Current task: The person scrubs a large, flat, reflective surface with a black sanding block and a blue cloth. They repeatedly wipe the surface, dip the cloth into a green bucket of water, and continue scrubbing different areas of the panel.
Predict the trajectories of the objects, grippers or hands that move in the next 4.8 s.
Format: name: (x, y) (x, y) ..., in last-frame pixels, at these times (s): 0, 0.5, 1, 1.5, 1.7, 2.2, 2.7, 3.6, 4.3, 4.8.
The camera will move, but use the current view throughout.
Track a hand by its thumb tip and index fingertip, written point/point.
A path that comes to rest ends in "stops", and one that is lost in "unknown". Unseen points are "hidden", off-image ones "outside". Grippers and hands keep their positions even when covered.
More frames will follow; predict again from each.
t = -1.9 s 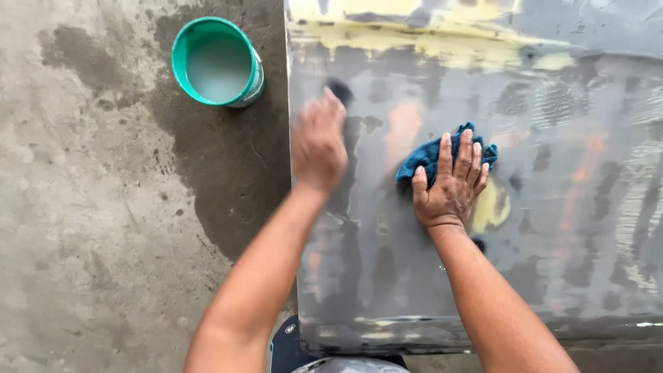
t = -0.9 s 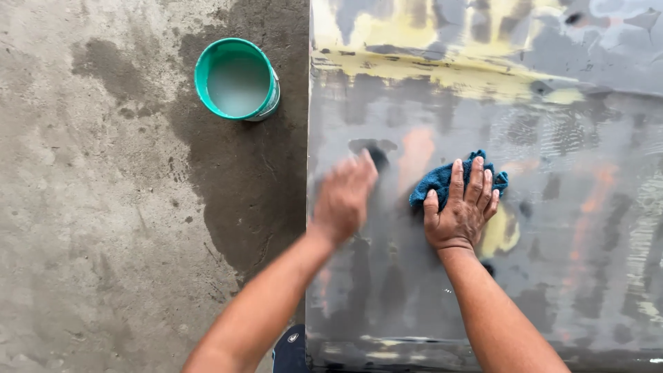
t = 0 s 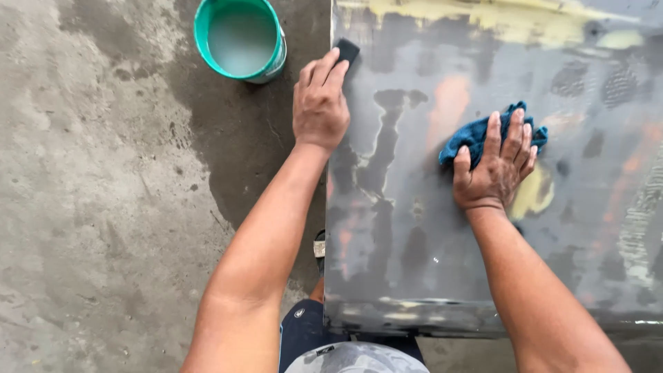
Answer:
black sanding block: (344, 56) (364, 243) (344, 299) (384, 279) (461, 334) (454, 332) (464, 320) (431, 264) (476, 317) (369, 303)
blue cloth: (489, 137) (487, 140) (366, 200) (577, 270) (580, 273) (577, 273) (580, 269) (577, 269) (573, 266) (578, 277)
left hand: (337, 91)/(343, 62) (341, 258)/(358, 240) (335, 327)/(343, 311) (380, 304)/(386, 287) (439, 345)/(451, 335) (432, 349)/(445, 334) (446, 341)/(458, 326) (420, 288)/(429, 266) (453, 324)/(468, 312) (354, 326)/(365, 312)
right hand: (463, 150)/(497, 115) (463, 151)/(509, 114) (349, 226)/(358, 187) (556, 276)/(598, 266) (555, 278)/(598, 269) (553, 279)/(597, 270) (557, 276)/(600, 267) (554, 275)/(597, 266) (549, 274)/(592, 264) (549, 278)/(581, 262)

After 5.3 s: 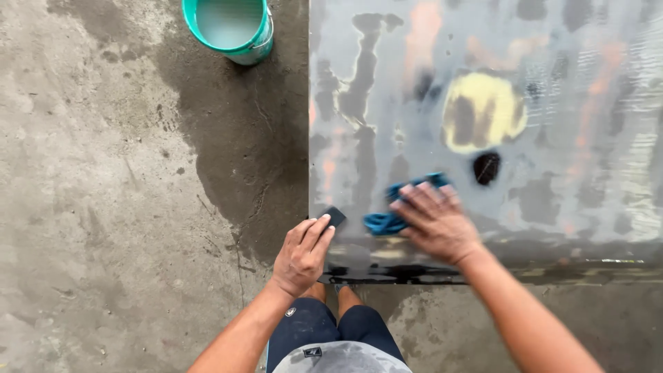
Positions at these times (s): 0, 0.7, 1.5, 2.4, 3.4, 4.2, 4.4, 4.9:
black sanding block: (331, 219) (360, 172) (335, 7) (405, 189) (407, 136) (398, 110) (357, 22) (377, 197)
blue cloth: (406, 204) (473, 55) (475, 56) (478, 59) (479, 60) (476, 66) (473, 71) (403, 9)
left hand: (322, 245)/(330, 227) (344, 194)/(353, 181) (331, 47)/(339, 22) (377, 199)/(393, 190) (386, 154)/(399, 131) (374, 126)/(388, 111) (357, 58)/(360, 32) (368, 226)/(375, 208)
right hand: (407, 231)/(399, 201) (436, 73)/(466, 37) (438, 74)/(470, 37) (439, 76)/(471, 39) (440, 79)/(474, 41) (441, 86)/(465, 50) (445, 86)/(464, 51) (359, 44)/outside

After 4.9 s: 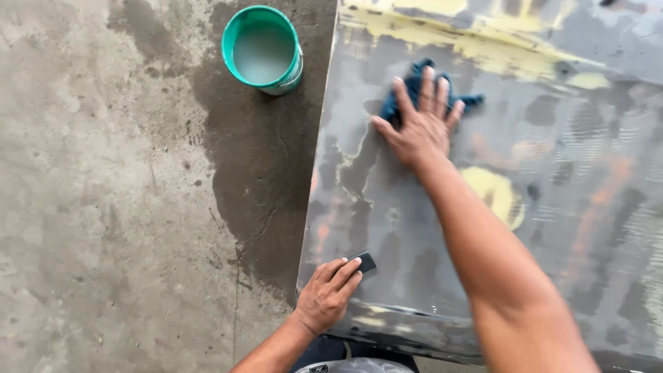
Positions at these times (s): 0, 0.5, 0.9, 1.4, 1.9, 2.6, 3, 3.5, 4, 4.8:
black sanding block: (362, 263) (370, 255) (422, 175) (378, 136) (330, 272) (199, 198) (182, 132) (184, 55) (213, 35) (272, 77)
blue cloth: (423, 95) (539, 166) (588, 184) (587, 183) (469, 232) (188, 204) (198, 112) (293, 68) (293, 68) (304, 90)
left hand: (346, 290)/(357, 273) (349, 277)/(361, 263) (403, 201)/(413, 180) (365, 164)/(376, 145) (324, 299)/(330, 280) (193, 204)/(197, 191) (179, 129)/(181, 119) (167, 47)/(178, 40) (205, 25)/(215, 26) (271, 77)/(271, 77)
right hand: (374, 120)/(396, 80) (499, 185)/(518, 157) (550, 173)/(590, 160) (548, 175)/(588, 160) (430, 235)/(451, 213) (184, 201)/(189, 180) (207, 95)/(213, 84) (201, 42)/(219, 42) (225, 30)/(235, 29) (288, 97)/(295, 99)

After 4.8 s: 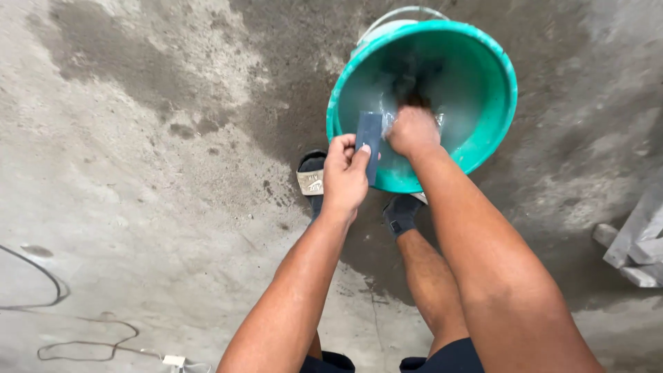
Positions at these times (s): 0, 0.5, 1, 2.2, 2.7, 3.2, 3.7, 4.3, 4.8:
black sanding block: (368, 143) (377, 135) (372, 128) (367, 129) (363, 122) (392, 128) (387, 146) (440, 281) outside
blue cloth: (410, 88) (396, 220) (400, 128) (418, 104) (400, 147) (408, 109) (411, 169) (463, 225) outside
left hand: (366, 148)/(364, 142) (366, 141)/(363, 135) (381, 139)/(376, 136) (367, 134)/(361, 133) (361, 130)/(357, 126) (393, 139)/(386, 131) (382, 165)/(379, 157) (441, 302)/(433, 287) outside
right hand: (389, 132)/(401, 124) (424, 242)/(419, 216) (415, 111)/(410, 112) (429, 82)/(446, 80) (394, 167)/(407, 160) (419, 97)/(404, 104) (400, 162)/(396, 159) (494, 250)/(465, 241) outside

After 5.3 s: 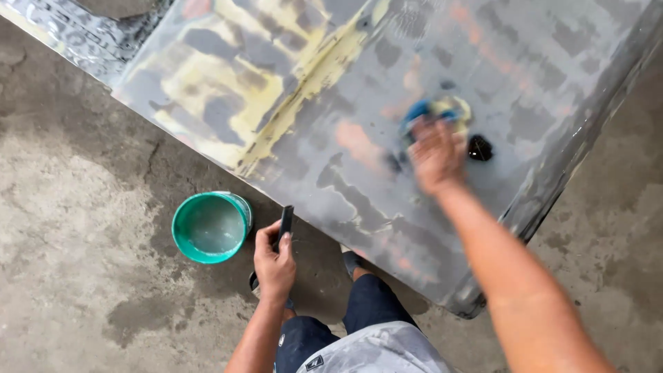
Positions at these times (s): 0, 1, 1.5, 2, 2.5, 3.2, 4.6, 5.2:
black sanding block: (285, 226) (360, 239) (395, 206) (453, 149) (383, 142) (403, 14) outside (425, 59)
blue cloth: (427, 122) (413, 167) (455, 173) (510, 16) outside outside outside outside
left hand: (287, 235)/(282, 225) (361, 247)/(355, 242) (397, 214)/(391, 205) (472, 173)/(460, 151) (416, 133)/(389, 141) (454, 13)/(410, 18) outside (461, 51)/(431, 64)
right hand: (412, 150)/(417, 123) (394, 197)/(391, 167) (443, 206)/(437, 180) (484, 46)/(497, 9) outside outside outside outside

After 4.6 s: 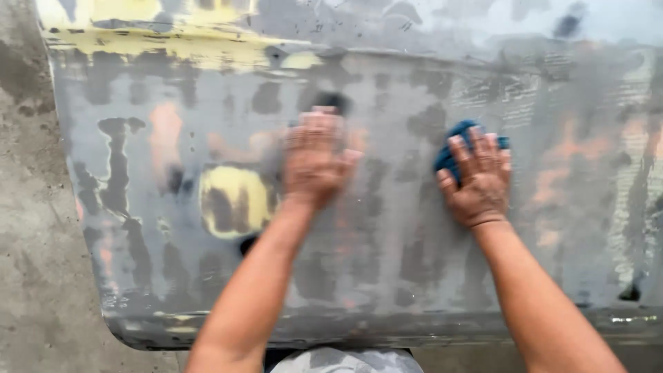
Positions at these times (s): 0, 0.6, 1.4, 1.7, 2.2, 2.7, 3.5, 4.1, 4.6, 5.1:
black sanding block: (329, 106) (247, 157) (370, 206) (289, 181) (309, 131) (316, 84) (277, 103) (316, 132) (281, 178) (242, 263)
blue cloth: (468, 149) (493, 130) (497, 137) (495, 134) (497, 134) (501, 130) (500, 129) (499, 127) (503, 131) (277, 198)
left hand: (350, 153)/(329, 114) (291, 186)/(254, 166) (386, 255)/(364, 215) (321, 221)/(290, 194) (341, 177)/(312, 143) (357, 126)/(320, 94) (329, 134)/(283, 109) (362, 173)/(324, 143) (318, 217)/(284, 187) (280, 293)/(247, 270)
right hand: (441, 174)/(454, 138) (463, 142)/(495, 112) (469, 146)/(499, 119) (468, 144)/(499, 116) (466, 146)/(498, 115) (472, 147)/(501, 115) (472, 146)/(501, 115) (473, 146)/(502, 113) (475, 147)/(504, 113) (274, 235)/(257, 209)

